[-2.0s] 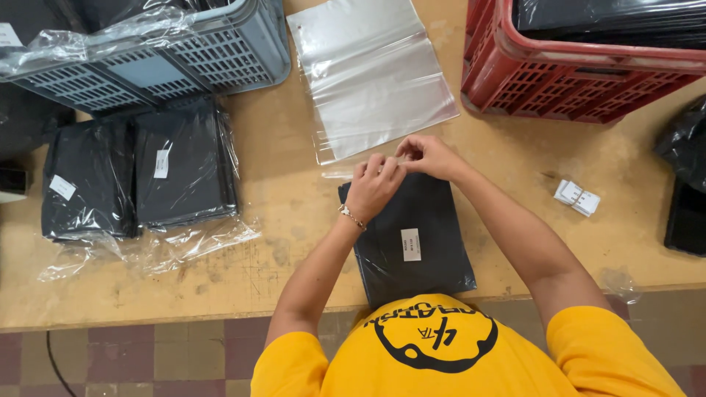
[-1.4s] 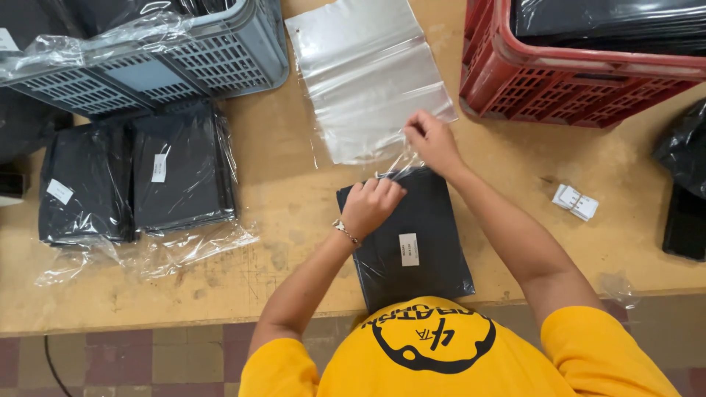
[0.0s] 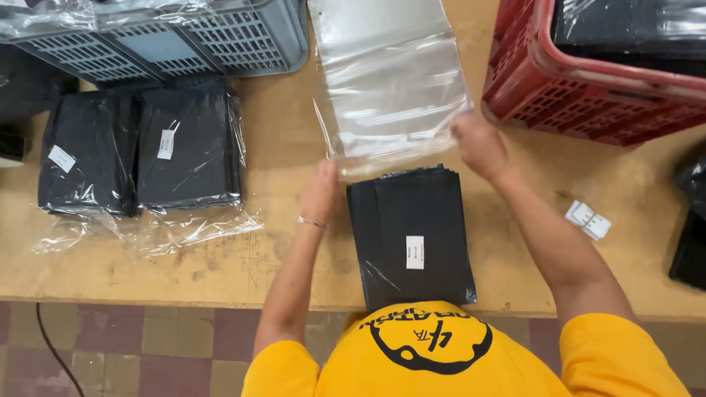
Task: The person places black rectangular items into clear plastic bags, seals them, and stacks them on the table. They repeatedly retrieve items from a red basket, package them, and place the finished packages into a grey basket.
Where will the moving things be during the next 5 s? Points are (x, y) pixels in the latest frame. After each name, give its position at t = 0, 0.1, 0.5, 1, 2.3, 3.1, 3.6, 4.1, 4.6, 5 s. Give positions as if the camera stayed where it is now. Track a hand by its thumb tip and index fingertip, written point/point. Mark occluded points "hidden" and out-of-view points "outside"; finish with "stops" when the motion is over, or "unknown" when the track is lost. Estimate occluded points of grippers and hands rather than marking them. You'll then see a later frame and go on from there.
stack of black plastic bags with white label: (410, 239) (410, 239) (410, 239) (422, 238) (422, 240) (418, 242) (417, 249) (423, 237) (414, 184) (389, 180)
clear plastic bag: (392, 127) (392, 127) (391, 136) (413, 154) (425, 160) (423, 178) (417, 203) (425, 219) (413, 202) (393, 197)
left hand: (331, 175)/(333, 168) (340, 185)/(342, 182) (350, 184)/(344, 186) (370, 185)/(377, 181) (382, 183)/(373, 186) (358, 201)/(356, 181) (358, 254)/(365, 240) (353, 250)/(362, 242) (298, 128)/(308, 159) (318, 245)/(326, 256)
right hand: (457, 130)/(456, 132) (451, 143)/(450, 139) (445, 154)/(445, 157) (456, 171)/(447, 163) (464, 181)/(487, 191) (469, 214)/(463, 193) (474, 242)/(468, 232) (493, 250)/(485, 245) (593, 119)/(576, 146) (490, 237)/(487, 242)

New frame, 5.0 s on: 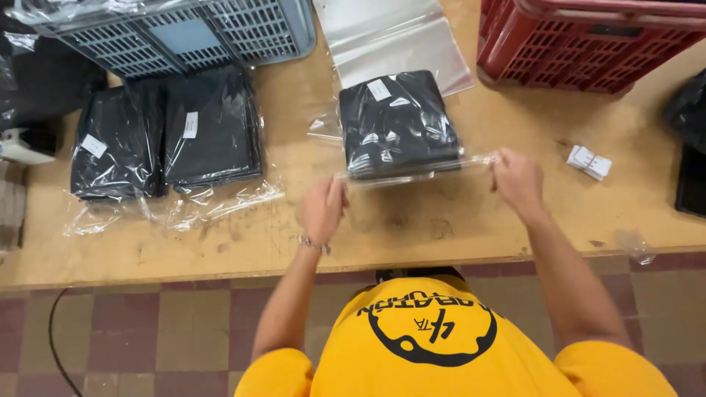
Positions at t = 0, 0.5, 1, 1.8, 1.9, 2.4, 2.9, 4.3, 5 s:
stack of black plastic bags with white label: (397, 125) (395, 175) (416, 178) (463, 187) (466, 188) (465, 184) (458, 178) (213, 124) (185, 117)
clear plastic bag: (403, 132) (400, 190) (416, 196) (460, 200) (463, 201) (461, 196) (458, 189) (222, 142) (188, 124)
clear plastic bag: (329, 124) (329, 124) (329, 124) (377, 126) (375, 133) (375, 116) (379, 72) stops
left hand: (337, 181)/(344, 195) (359, 266)/(349, 243) (388, 188)/(373, 179) (354, 140)/(345, 131) (359, 142)/(350, 138) (367, 92)/(365, 95) (421, 132)/(386, 115) (176, 164)/(154, 151) (201, 177)/(178, 163)
right hand: (495, 163)/(493, 171) (472, 255)/(469, 234) (441, 173)/(452, 175) (490, 202)/(501, 189) (493, 202)/(505, 189) (491, 196)/(504, 188) (495, 188)/(497, 182) (213, 113)/(234, 92) (402, 134)/(408, 122)

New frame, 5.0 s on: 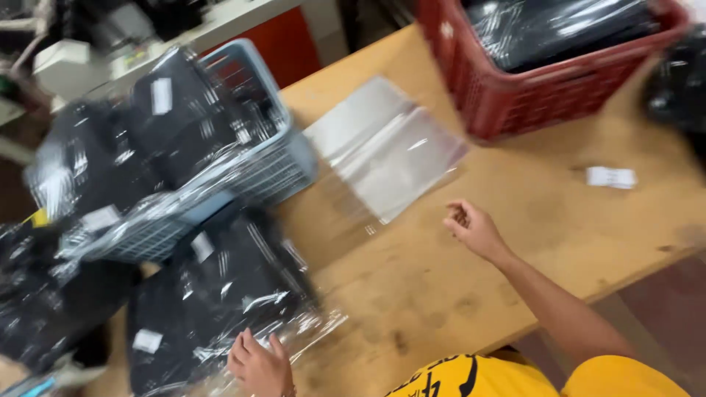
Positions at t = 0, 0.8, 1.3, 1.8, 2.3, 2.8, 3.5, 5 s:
stack of black plastic bags without label: hidden outside outside outside outside (561, 150) (523, 210) (535, 217)
left hand: (270, 336)/(246, 331) (477, 30)/(478, 8) outside outside outside (500, 201)/(471, 177) (489, 281)/(484, 264) (487, 287)/(490, 272)
right hand: (447, 221)/(446, 208) (586, 29)/(590, 25) (597, 20)/(595, 16) (606, 22)/(604, 16) (661, 16)/(605, 27) (547, 133)/(532, 141) (577, 259)/(584, 251) (562, 268)/(569, 265)

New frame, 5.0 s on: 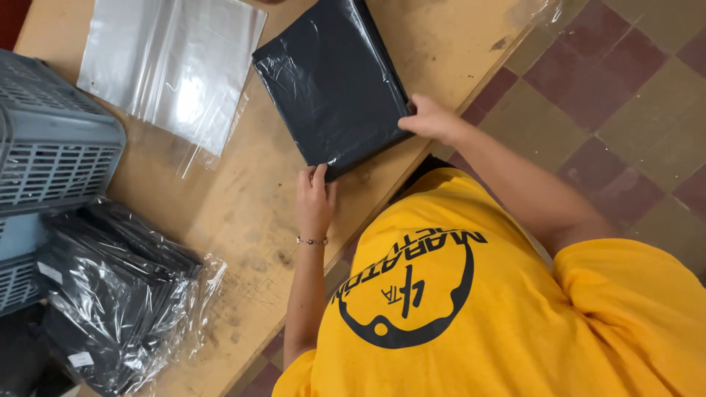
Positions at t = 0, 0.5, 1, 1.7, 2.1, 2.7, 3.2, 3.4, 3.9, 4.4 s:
stack of black plastic bags without label: (333, 86) (339, 80) (349, 77) (350, 73) (355, 121) (344, 155) stops
clear plastic bag: (204, 94) (204, 94) (204, 94) (204, 94) (204, 94) (207, 92) (261, 136) (290, 165) (313, 164) (312, 170)
left hand: (330, 180)/(324, 165) (324, 176)/(326, 161) (324, 164)/(307, 145) (311, 130)/(310, 120) (343, 183)/(341, 177) (220, 111)/(205, 99) (314, 138)/(311, 141) (342, 180)/(323, 171) (348, 210)/(347, 217) (340, 211)/(340, 210)
right hand: (395, 124)/(408, 115) (407, 124)/(410, 114) (414, 128)/(423, 117) (398, 92)/(424, 61) (377, 118)/(391, 98) (369, 145)/(373, 109) (332, 129)/(293, 91) (360, 158)/(360, 150) (386, 186)/(389, 180) (369, 183)/(373, 181)

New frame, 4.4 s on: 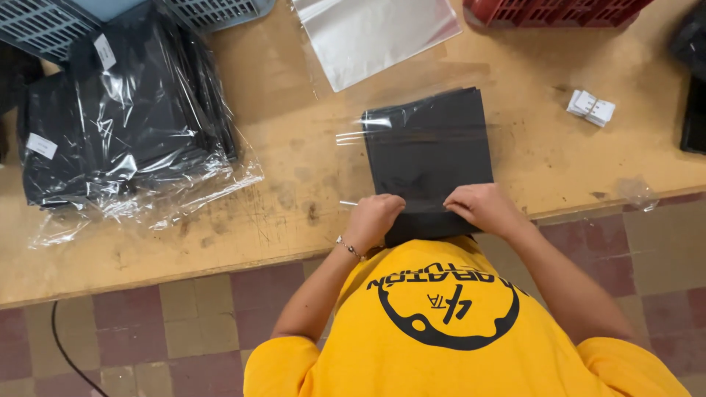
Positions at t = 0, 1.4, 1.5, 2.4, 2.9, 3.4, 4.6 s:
clear plastic bag: (417, 160) (448, 41) (432, 43) (422, 142) (436, 147) (450, 138) (426, 150)
left hand: (402, 207)/(401, 206) (272, 18)/(305, 27) (269, 12)/(298, 18) (414, 194)/(416, 175) (428, 196)/(424, 200) (426, 188)/(426, 191) (428, 188)/(419, 187)
right hand: (446, 205)/(450, 206) (600, 100)/(538, 65) (545, 143)/(509, 102) (480, 113)/(481, 110) (440, 146)/(420, 113) (425, 144)/(429, 135) (437, 189)/(445, 189)

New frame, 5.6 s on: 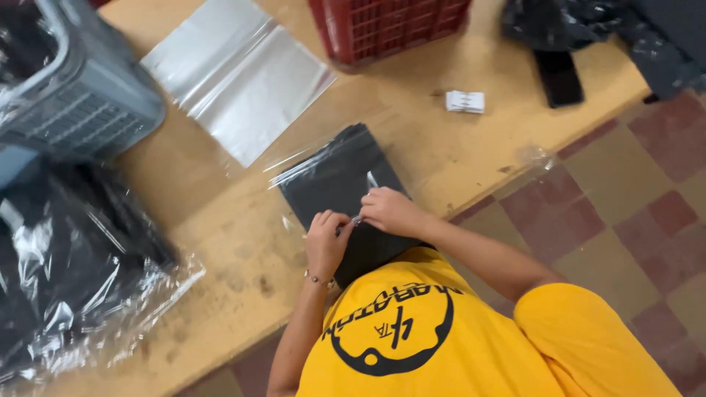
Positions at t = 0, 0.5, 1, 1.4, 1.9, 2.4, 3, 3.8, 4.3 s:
clear plastic bag: (331, 185) (338, 181) (343, 184) (345, 189) (356, 185) (334, 174) (306, 153) (304, 122) (306, 126)
left hand: (353, 224)/(348, 223) (353, 225)/(350, 222) (352, 219)/(354, 214) (346, 215)/(346, 213) (349, 235)/(337, 225) (298, 218)/(299, 223) (254, 196)/(254, 205) (274, 180)/(272, 178) (277, 176)/(277, 176)
right hand: (361, 221)/(367, 218) (362, 224)/(367, 216) (352, 218)/(357, 212) (355, 221)/(363, 212) (371, 217)/(376, 208) (403, 151)/(408, 150) (372, 109)/(391, 106) (355, 121)/(353, 116) (350, 128)/(355, 127)

